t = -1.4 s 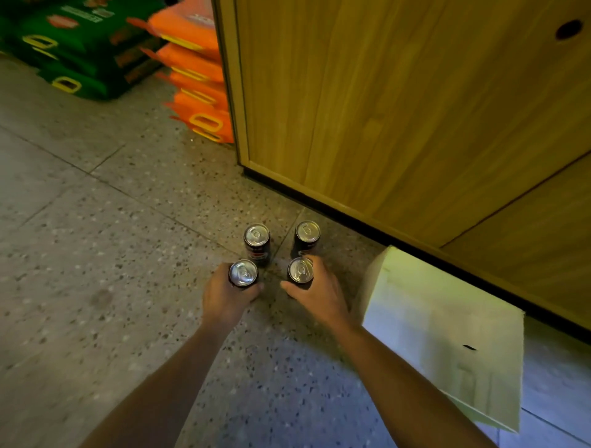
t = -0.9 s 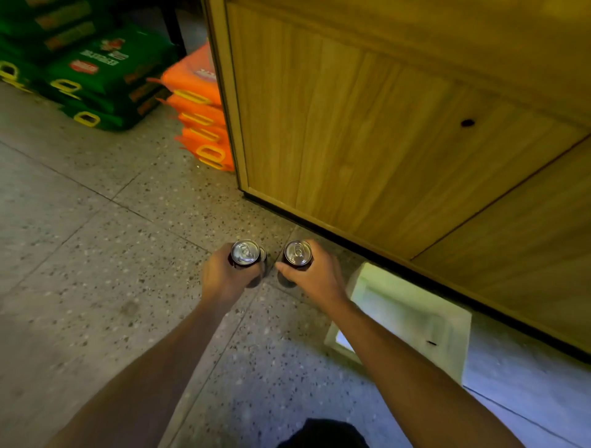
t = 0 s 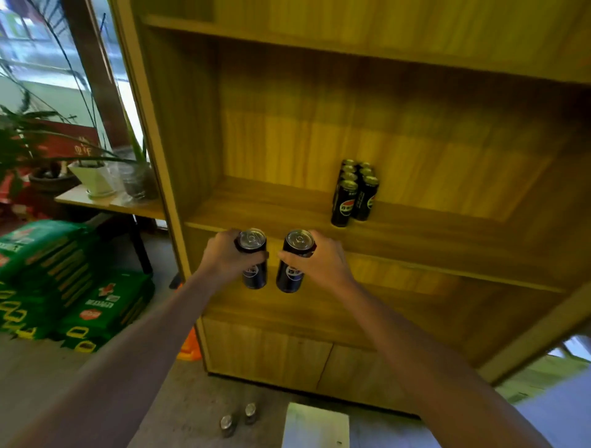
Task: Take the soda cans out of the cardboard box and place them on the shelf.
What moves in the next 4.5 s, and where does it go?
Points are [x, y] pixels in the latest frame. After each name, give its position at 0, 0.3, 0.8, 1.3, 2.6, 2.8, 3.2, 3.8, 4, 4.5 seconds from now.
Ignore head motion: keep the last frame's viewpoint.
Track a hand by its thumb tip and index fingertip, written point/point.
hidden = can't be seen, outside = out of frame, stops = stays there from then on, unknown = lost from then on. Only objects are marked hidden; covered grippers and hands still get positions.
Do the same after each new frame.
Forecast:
black Pepsi can: [253, 259] [303, 229] [339, 215] [343, 216] [348, 211] stops
black Pepsi can: [294, 261] [345, 239] [375, 217] [370, 213] [370, 204] stops
left hand: [270, 254]/[258, 244] [318, 224]/[306, 214] [354, 210]/[341, 200] [359, 209]/[345, 201] [350, 215]/[334, 204] [351, 236]/[340, 222] [347, 291]/[339, 270] [267, 369]/[259, 359] [244, 404]/[236, 399] [237, 431]/[223, 427]
right hand: [282, 249]/[299, 239] [333, 222]/[344, 217] [368, 204]/[377, 199] [364, 201]/[371, 193] [382, 212]/[396, 201] [385, 242]/[396, 225] [373, 294]/[385, 273] [287, 371]/[293, 355] [269, 403]/[274, 388] [246, 420]/[261, 398]

